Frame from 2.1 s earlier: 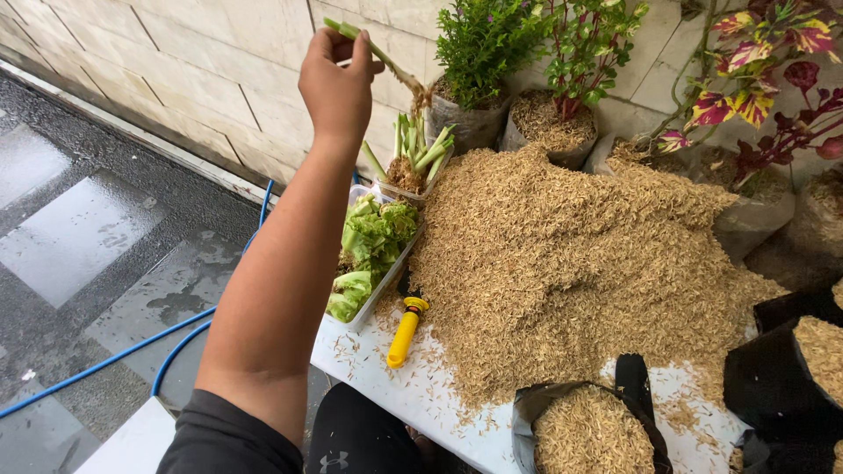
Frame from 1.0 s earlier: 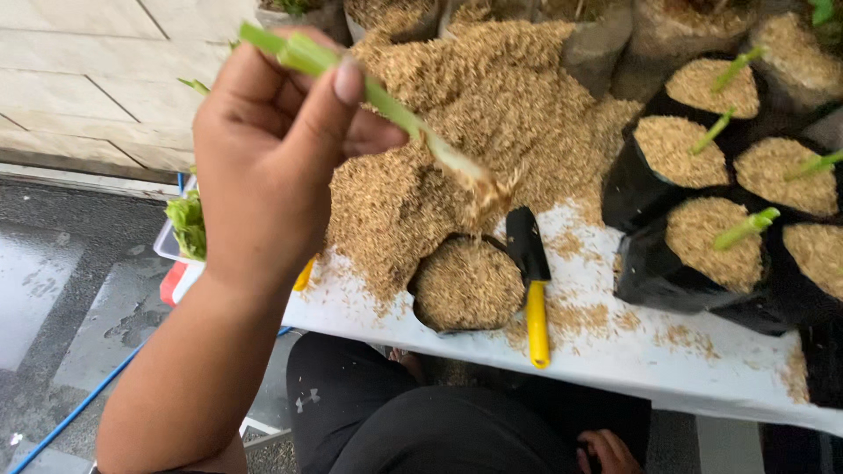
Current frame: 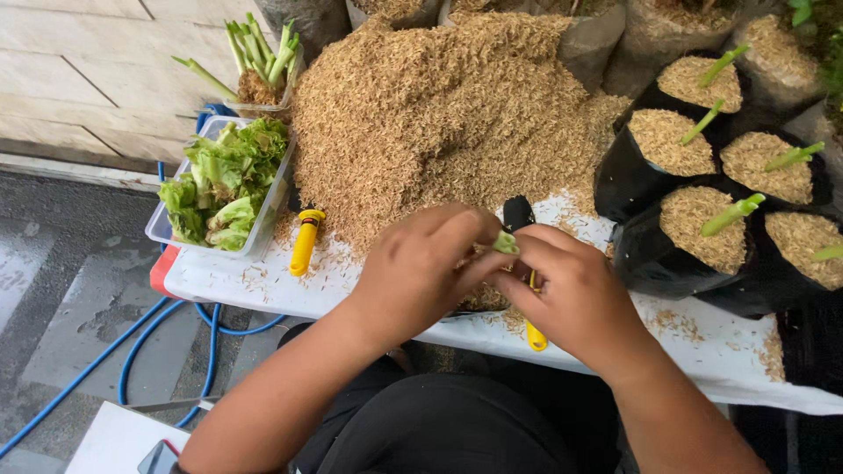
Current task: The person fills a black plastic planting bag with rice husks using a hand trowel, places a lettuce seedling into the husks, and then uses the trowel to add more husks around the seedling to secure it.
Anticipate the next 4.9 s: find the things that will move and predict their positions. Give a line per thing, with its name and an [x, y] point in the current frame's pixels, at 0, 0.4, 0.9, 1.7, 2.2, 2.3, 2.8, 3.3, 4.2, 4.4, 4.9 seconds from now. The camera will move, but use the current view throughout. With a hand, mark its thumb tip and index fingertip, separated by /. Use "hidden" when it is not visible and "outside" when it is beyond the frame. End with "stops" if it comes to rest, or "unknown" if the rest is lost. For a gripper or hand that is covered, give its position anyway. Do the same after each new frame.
green seedling stalk with roots: [503, 245] [505, 230] [493, 238] [463, 225] [459, 231] [467, 232] [465, 235] [469, 236] [455, 234] [466, 239] [473, 241]
black plastic planting bag: [477, 298] [477, 298] [464, 267] [465, 268] [465, 270] [467, 271] [465, 270] [466, 272] [465, 274] [467, 273] [472, 270]
left hand: [510, 255]/[483, 243] [474, 308]/[426, 230] [484, 321]/[410, 251] [482, 322]/[419, 243] [479, 319]/[426, 242] [480, 320]/[428, 243] stops
right hand: [495, 271]/[509, 269] [500, 250]/[501, 243] [485, 266]/[482, 255] [482, 258]/[474, 250] [472, 268]/[467, 266] [487, 267]/[482, 264] [476, 269]/[483, 261] [479, 272]/[476, 270] [477, 266]/[482, 269] [483, 272]/[481, 271] [495, 258]/[496, 255]

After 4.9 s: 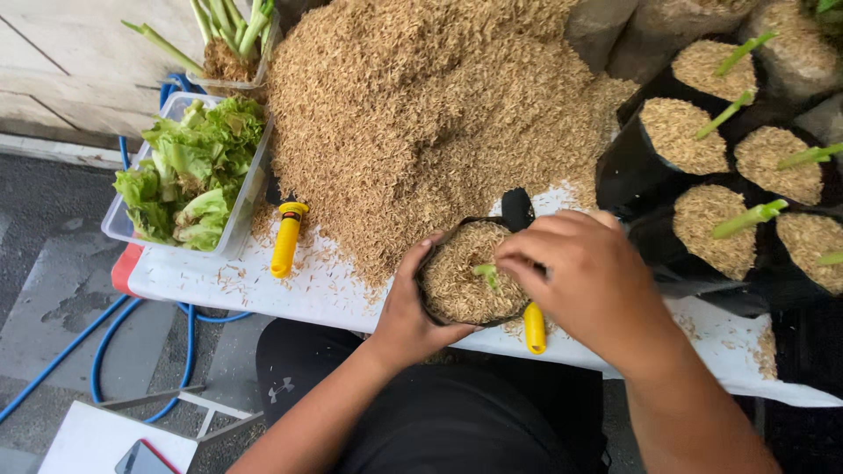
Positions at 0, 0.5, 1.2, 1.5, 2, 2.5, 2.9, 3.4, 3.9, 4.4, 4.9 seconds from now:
black plastic planting bag: [473, 274] [447, 266] [455, 272] [466, 275] [468, 275] [474, 270] [472, 255] [462, 263] [473, 275] stops
hand trowel with yellow handle and black blade: [527, 267] [527, 267] [576, 240] [552, 233] [520, 226] [579, 237] [622, 265] [586, 259] [531, 218] [634, 255] [600, 278]
left hand: [479, 325]/[431, 243] [449, 313]/[391, 252] [457, 317]/[404, 250] [468, 322]/[415, 249] [468, 321]/[413, 250] [476, 318]/[419, 249] [476, 302]/[413, 235] [463, 314]/[402, 248] [475, 324]/[422, 268] [485, 313]/[478, 264] [480, 314]/[470, 256]
right hand: [500, 265]/[501, 261] [535, 313]/[548, 284] [599, 295]/[597, 256] [557, 274]/[569, 247] [536, 251]/[548, 239] [638, 273]/[649, 263] [716, 312]/[741, 298] [641, 285]/[663, 281] [581, 245]/[593, 236] [728, 290]/[751, 279] [694, 328]/[728, 322]

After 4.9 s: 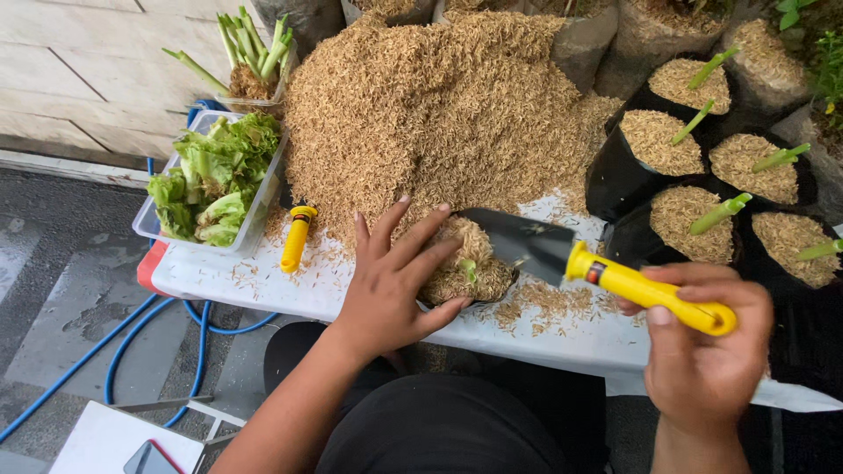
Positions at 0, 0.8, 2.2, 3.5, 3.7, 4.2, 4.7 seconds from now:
hand trowel with yellow handle and black blade: [580, 263] [545, 255] [627, 277] [608, 291] [628, 306] [613, 289] [603, 299]
left hand: [470, 300]/[459, 244] [471, 298]/[457, 283] [452, 257]/[468, 247] [465, 311]/[460, 242] [465, 311]/[459, 249] [455, 302]/[449, 267] [453, 308]/[436, 281]
right hand: [664, 304]/[694, 298] [593, 280]/[606, 274] [746, 283]/[761, 277] [720, 335]/[760, 336] [751, 354]/[787, 353] [723, 329]/[766, 333] [707, 338]/[745, 338]

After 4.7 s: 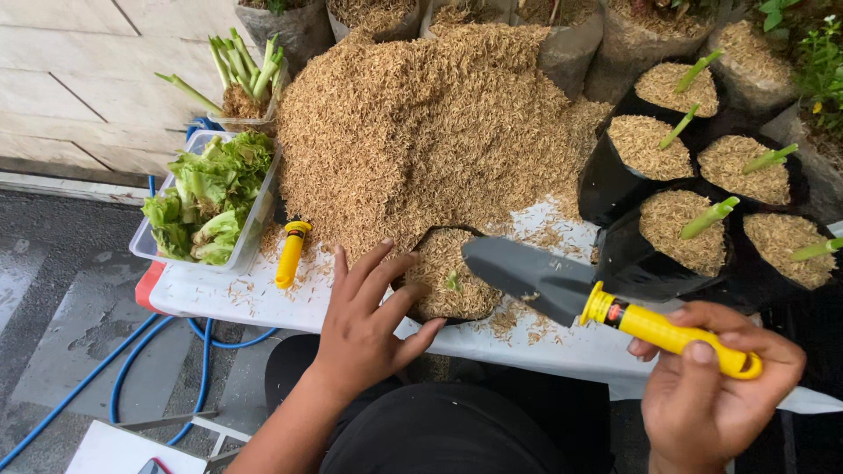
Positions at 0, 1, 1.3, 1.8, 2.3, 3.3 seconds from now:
green seedling stalk with roots: [452, 282] [452, 282] [443, 275] [463, 232] [579, 193] [598, 212]
black plastic planting bag: [450, 276] [445, 276] [437, 272] [459, 242] [553, 215] [562, 226]
hand trowel with yellow handle and black blade: [595, 304] [633, 321] [601, 314] [599, 335] [637, 363] hidden
left hand: [445, 318]/[427, 292] [451, 331]/[395, 245] [447, 322]/[381, 245] [477, 297]/[409, 219] [575, 260]/[511, 191] [434, 375]/[440, 381]
right hand: [699, 341]/[737, 340] [710, 387]/[744, 389] [633, 371]/[656, 375] [639, 397]/[663, 398] [678, 430]/[708, 440] unknown

